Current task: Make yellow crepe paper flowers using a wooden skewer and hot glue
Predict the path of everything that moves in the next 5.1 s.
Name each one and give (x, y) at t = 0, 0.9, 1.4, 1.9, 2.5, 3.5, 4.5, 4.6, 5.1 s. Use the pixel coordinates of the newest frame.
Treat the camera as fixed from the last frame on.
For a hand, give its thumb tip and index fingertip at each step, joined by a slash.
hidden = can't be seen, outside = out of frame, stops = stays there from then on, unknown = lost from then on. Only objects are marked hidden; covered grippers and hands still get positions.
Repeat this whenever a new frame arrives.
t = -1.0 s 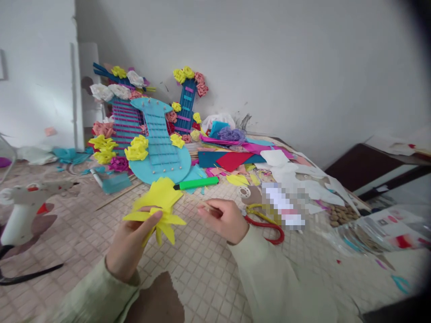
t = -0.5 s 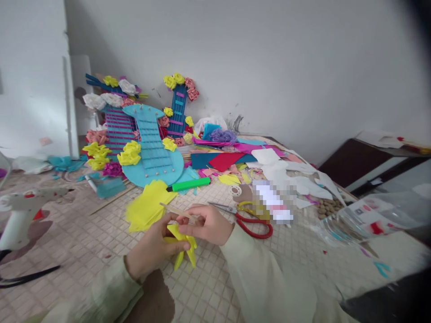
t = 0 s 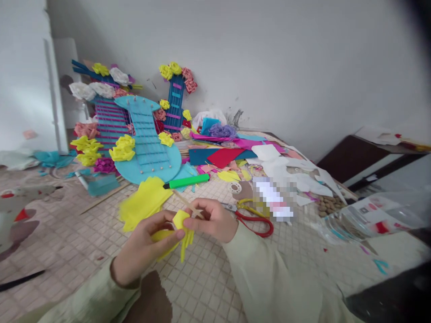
folded yellow crepe paper petals: (178, 231) (170, 242) (167, 234) (166, 235) (166, 236) (164, 246) (167, 245) (167, 243) (167, 234)
wooden skewer: (191, 207) (191, 213) (187, 223) (186, 224) (186, 225) (189, 222) (191, 224) (192, 223) (199, 218)
left hand: (185, 231)/(183, 231) (165, 225)/(175, 228) (172, 237)/(173, 242) unknown
right hand: (181, 230)/(188, 221) (178, 230)/(179, 206) (177, 234)/(174, 214) (178, 234)/(174, 216) (176, 235)/(173, 219) (182, 225)/(173, 219) (176, 229)/(177, 221) (178, 227)/(178, 220) (185, 220)/(184, 214)

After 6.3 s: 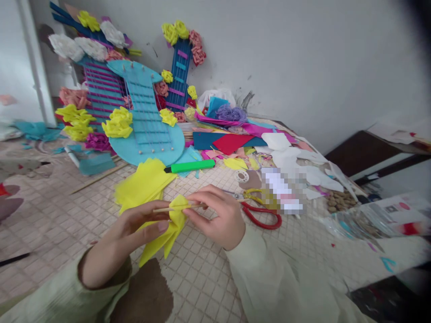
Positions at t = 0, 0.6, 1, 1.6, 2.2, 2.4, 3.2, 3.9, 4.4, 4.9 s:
folded yellow crepe paper petals: (168, 231) (167, 240) (167, 240) (166, 238) (165, 237) (164, 237) (163, 239) (163, 245) (160, 246) (160, 248)
left hand: (169, 221)/(177, 210) (175, 229)/(188, 216) (174, 230)/(186, 217) (175, 220)/(175, 228) (173, 224)/(176, 223) (169, 225)/(174, 223) (172, 224)/(174, 224) (174, 216)/(172, 225) (174, 214)/(165, 232) (175, 215)/(169, 229)
right hand: (187, 209)/(185, 201) (189, 210)/(185, 209) (188, 211)/(184, 207) (184, 217)/(180, 205) (179, 218)/(181, 209) (181, 218)/(182, 211) (183, 217)/(183, 216) (180, 223)/(180, 221) (178, 227)/(176, 226) (178, 226)/(177, 226)

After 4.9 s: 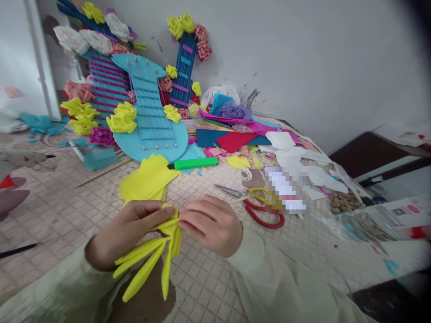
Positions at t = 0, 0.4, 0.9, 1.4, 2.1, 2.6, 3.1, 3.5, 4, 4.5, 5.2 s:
folded yellow crepe paper petals: (164, 242) (161, 241) (161, 234) (163, 232) (168, 207) (168, 210) (165, 211) (166, 212) (165, 211) (168, 204) (172, 229)
wooden skewer: (211, 210) (210, 211) (210, 212) (210, 210) (207, 200) (210, 199) (209, 203) (209, 203) (208, 205) (207, 201) (205, 213)
left hand: (179, 211)/(173, 225) (176, 210)/(171, 224) (176, 208)/(169, 225) (176, 207)/(175, 221) (173, 220)/(174, 201) (169, 224)/(173, 205) unknown
right hand: (182, 222)/(181, 222) (180, 223)/(178, 222) (181, 220)/(178, 219) (181, 219)/(179, 215) (193, 201)/(191, 201) (198, 197)/(194, 198) (196, 200)/(192, 204) (196, 200)/(191, 204) (194, 202)/(191, 202) (197, 200)/(192, 201) (189, 213)/(185, 215)

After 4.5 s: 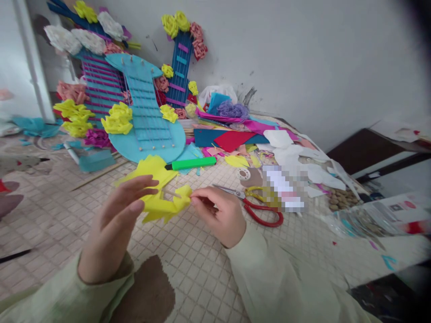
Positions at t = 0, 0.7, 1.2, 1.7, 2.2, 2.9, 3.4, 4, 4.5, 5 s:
folded yellow crepe paper petals: (166, 205) (169, 231) (166, 246) (169, 232) (171, 239) (176, 241) (176, 239) (174, 227) (170, 235) (172, 221)
wooden skewer: (205, 202) (203, 214) (196, 216) (196, 210) (232, 242) (221, 240) (225, 243) (223, 241) (218, 231) (217, 230)
left hand: (147, 200)/(153, 183) (170, 225)/(174, 210) (172, 228)/(169, 228) (170, 224)/(176, 221) (155, 240)/(176, 248) (162, 244)/(178, 251) (155, 242)/(174, 245) (158, 229)/(170, 231) (170, 242)/(182, 233) (168, 223)/(175, 217)
right hand: (195, 201)/(190, 203) (187, 215)/(183, 217) (182, 235)/(185, 222) (184, 228)/(188, 217) (190, 243)/(190, 232) (188, 251)/(193, 248) (188, 247)/(194, 248) (188, 235)/(190, 235) (184, 234)/(190, 232) (181, 233)/(189, 228)

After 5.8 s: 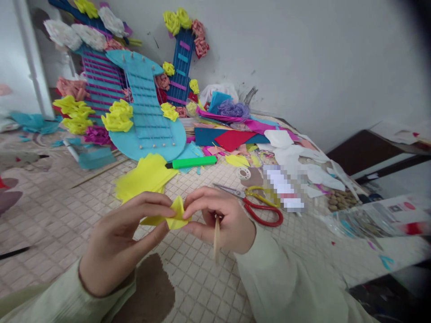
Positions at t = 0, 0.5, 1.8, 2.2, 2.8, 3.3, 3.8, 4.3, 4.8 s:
folded yellow crepe paper petals: (172, 216) (172, 220) (173, 237) (176, 222) (174, 227) (173, 231) (176, 239) (169, 252) (169, 251)
wooden skewer: (217, 233) (214, 230) (212, 231) (217, 222) (213, 228) (195, 215) (198, 212) (201, 221) (201, 221)
left hand: (164, 220)/(178, 218) (165, 220)/(176, 219) (176, 222)/(178, 231) (177, 224)/(182, 214) (176, 220)/(182, 215) (173, 216)/(176, 222) (180, 223)/(188, 221) (180, 231)/(181, 241) (179, 229)/(178, 241)
right hand: (183, 227)/(185, 222) (181, 226)/(181, 220) (183, 224)/(180, 224) (186, 217)/(183, 214) (183, 219)/(185, 216) (189, 221)/(192, 216) (190, 219)/(185, 212) (188, 228)/(175, 225) (193, 225)/(175, 229)

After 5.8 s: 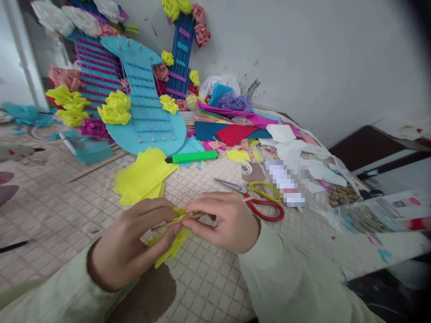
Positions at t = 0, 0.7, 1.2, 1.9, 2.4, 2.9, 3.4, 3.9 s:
folded yellow crepe paper petals: (173, 239) (170, 231) (169, 230) (181, 225) (174, 228) (179, 235) (176, 234) (175, 234)
wooden skewer: (201, 214) (205, 213) (205, 213) (218, 197) (218, 196) (217, 200) (214, 200) (212, 201)
left hand: (176, 226)/(182, 227) (175, 230)/(179, 229) (175, 229)/(184, 224) (185, 240)/(190, 203) (156, 217)/(179, 211) (166, 203)/(199, 215) (173, 216)/(190, 217) (173, 215)/(188, 215)
right hand: (184, 221)/(184, 219) (182, 218)/(187, 216) (180, 222)/(188, 218) (196, 192)/(197, 192) (196, 191)/(198, 190) (188, 202)/(194, 197) (186, 202)/(192, 198) (185, 204)/(192, 201)

